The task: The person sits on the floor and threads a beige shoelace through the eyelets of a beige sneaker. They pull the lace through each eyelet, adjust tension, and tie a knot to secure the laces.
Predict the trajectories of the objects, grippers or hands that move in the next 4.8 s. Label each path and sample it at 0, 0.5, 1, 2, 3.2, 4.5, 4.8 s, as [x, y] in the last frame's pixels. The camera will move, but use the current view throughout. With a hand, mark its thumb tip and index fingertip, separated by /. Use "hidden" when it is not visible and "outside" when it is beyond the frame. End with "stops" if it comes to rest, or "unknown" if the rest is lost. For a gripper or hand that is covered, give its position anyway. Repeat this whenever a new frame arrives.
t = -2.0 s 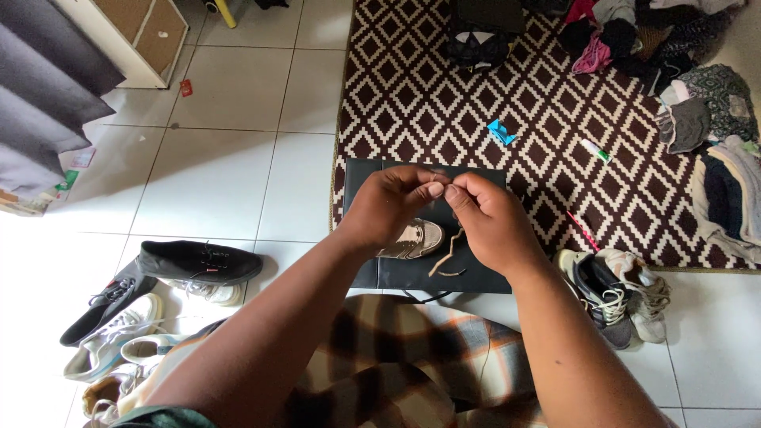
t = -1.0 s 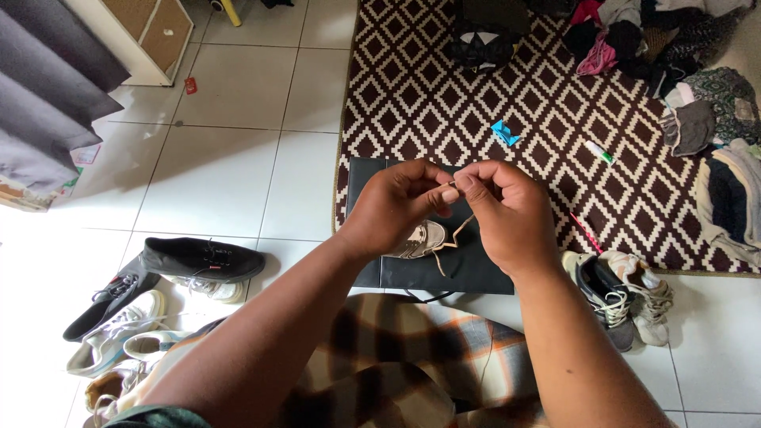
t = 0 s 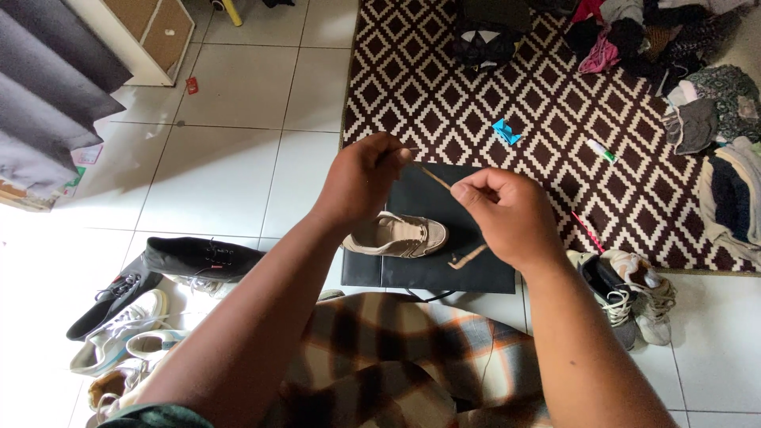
beige shoelace: [442, 183] [452, 242] [454, 199] [459, 186] [459, 188] [478, 225] [451, 215]
left hand: [408, 157]/[406, 164] [444, 176]/[443, 181] [434, 180]/[433, 178] [419, 174]/[417, 171] [370, 142]/[368, 145] [424, 225]/[418, 225] [435, 175]/[440, 166]
right hand: [458, 188]/[458, 191] [446, 193]/[441, 191] [438, 200]/[446, 203] [477, 187]/[478, 188] [544, 160]/[537, 169] [518, 143]/[503, 151] [455, 184]/[453, 181]

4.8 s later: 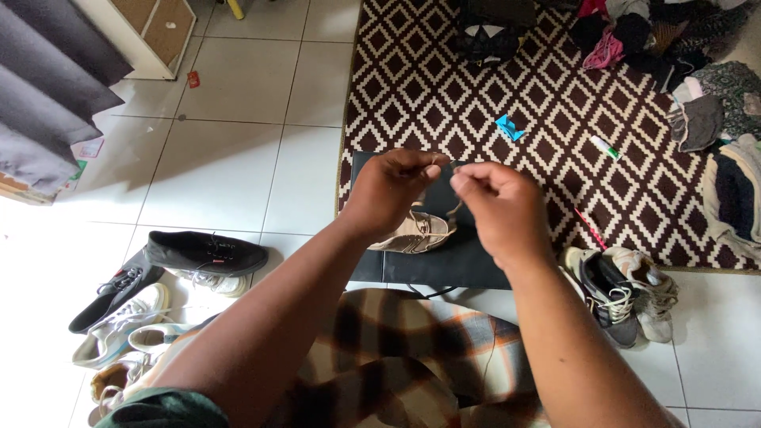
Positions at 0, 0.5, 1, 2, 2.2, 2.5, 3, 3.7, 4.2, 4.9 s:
beige sneaker: [407, 232] [407, 232] [402, 231] [428, 221] [429, 184] [430, 187] [432, 175] [428, 177] [422, 176] [416, 182]
beige shoelace: [453, 212] [445, 209] [482, 247] [455, 256] [438, 233] [436, 253] [451, 240] [456, 252] [429, 250] [438, 243]
left hand: [438, 171]/[442, 162] [447, 168]/[448, 173] [395, 237]/[395, 231] [429, 222]/[432, 209] [433, 204]/[437, 190] [428, 194]/[444, 183] [440, 202]/[448, 193] [442, 210]/[447, 199] [439, 208]/[444, 201] [429, 223]/[444, 201]
right hand: [458, 180]/[456, 177] [456, 180]/[449, 176] [480, 182]/[482, 181] [446, 213]/[449, 212] [455, 199]/[457, 196] [463, 196]/[463, 191] [470, 203]/[468, 197] [468, 200]/[471, 196] [454, 201]/[456, 196] [479, 178]/[481, 170]

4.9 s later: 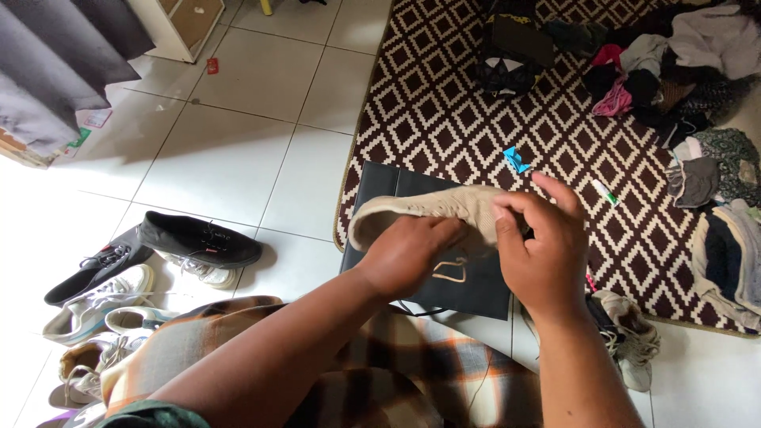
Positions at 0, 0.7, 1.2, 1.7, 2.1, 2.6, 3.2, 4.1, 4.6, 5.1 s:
beige shoelace: [449, 270] [453, 277] [451, 284] [438, 276] [439, 287] [433, 270] [430, 282] [435, 279] [453, 274] [435, 270]
left hand: [441, 247]/[460, 228] [422, 192]/[438, 205] [450, 216]/[449, 217] [450, 221]/[454, 223] [451, 226]/[451, 221] [437, 210]/[446, 208] [448, 223]/[440, 227] [449, 227]/[450, 224] [445, 209]/[445, 209] [443, 197]/[438, 206]
right hand: [501, 212]/[504, 204] [500, 201]/[501, 197] [483, 210]/[488, 201] [474, 222]/[473, 215] [469, 225]/[467, 212] [480, 222]/[473, 204] [480, 225]/[475, 207] [472, 226]/[472, 221] [486, 216]/[488, 197] [463, 225]/[468, 216]

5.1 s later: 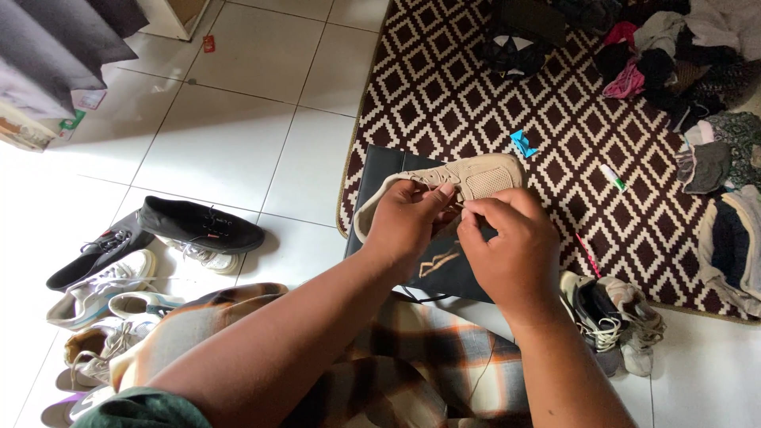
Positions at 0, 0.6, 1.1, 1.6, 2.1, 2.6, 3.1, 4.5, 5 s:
beige sneaker: [440, 185] [436, 185] [428, 184] [430, 181] [428, 181] [424, 177] [430, 178] [426, 192] [421, 192]
left hand: [446, 184]/[440, 194] [447, 187]/[442, 192] [431, 189]/[433, 194] [432, 191]/[432, 193] [432, 187]/[430, 192] [431, 187]/[427, 191] [439, 189]/[435, 195] [451, 226]/[446, 212] [429, 223]/[440, 214]
right hand: [467, 214]/[472, 204] [463, 209]/[467, 215] [452, 208]/[453, 211] [453, 211]/[459, 216] [450, 210]/[458, 213] [458, 207]/[459, 199] [461, 203]/[465, 203] [462, 211]/[464, 215] [486, 196]/[486, 198]

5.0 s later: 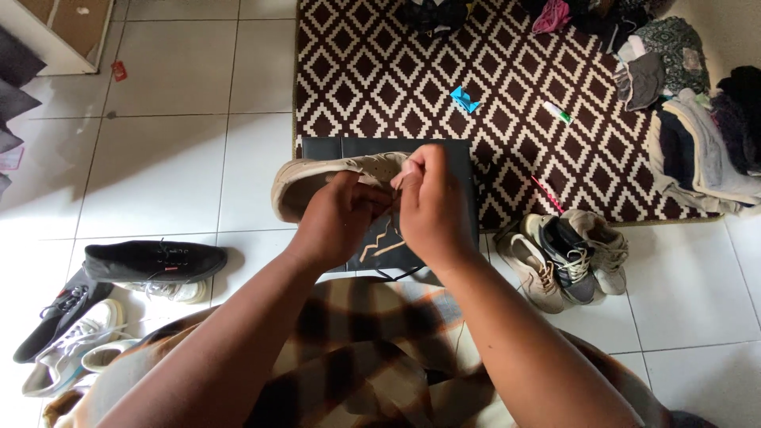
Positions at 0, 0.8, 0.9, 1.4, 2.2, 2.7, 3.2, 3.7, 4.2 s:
beige sneaker: [352, 176] [350, 170] [350, 169] [364, 182] [360, 183] [366, 185] [367, 193] [372, 196] [381, 195]
beige shoelace: [380, 243] [378, 239] [375, 244] [399, 185] [383, 247] [387, 251] [387, 255] [386, 255] [386, 246]
left hand: [367, 205]/[377, 193] [365, 166]/[380, 185] [368, 167]/[378, 191] [376, 178]/[383, 195] [382, 183]/[386, 199] [387, 197]/[387, 196] [383, 191]/[383, 189] [380, 196]/[378, 204] [361, 185]/[362, 187]
right hand: [410, 165]/[412, 167] [388, 186]/[391, 174] [390, 183]/[395, 174] [434, 135]/[437, 138] [410, 184]/[410, 179] [397, 187]/[399, 179] [410, 229]/[391, 171] [411, 221]/[391, 177] [422, 210]/[419, 165]

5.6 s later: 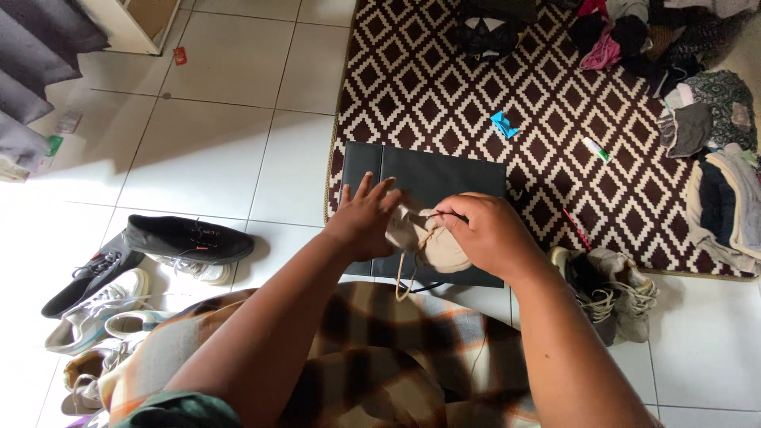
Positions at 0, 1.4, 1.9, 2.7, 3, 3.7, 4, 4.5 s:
beige shoelace: [408, 267] [437, 244] [442, 240] [421, 271] [437, 264] [424, 225] stops
left hand: [395, 252]/[406, 189] [411, 194]/[435, 213] [413, 196]/[432, 211] [417, 213]/[419, 226] [415, 215]/[417, 229] [432, 223]/[444, 227] stops
right hand: [438, 216]/[439, 212] [441, 208]/[436, 204] [449, 195]/[441, 201] [426, 226]/[436, 235] [432, 207]/[420, 218] [448, 218]/[452, 220] [452, 203]/[455, 207] [442, 210]/[449, 211]

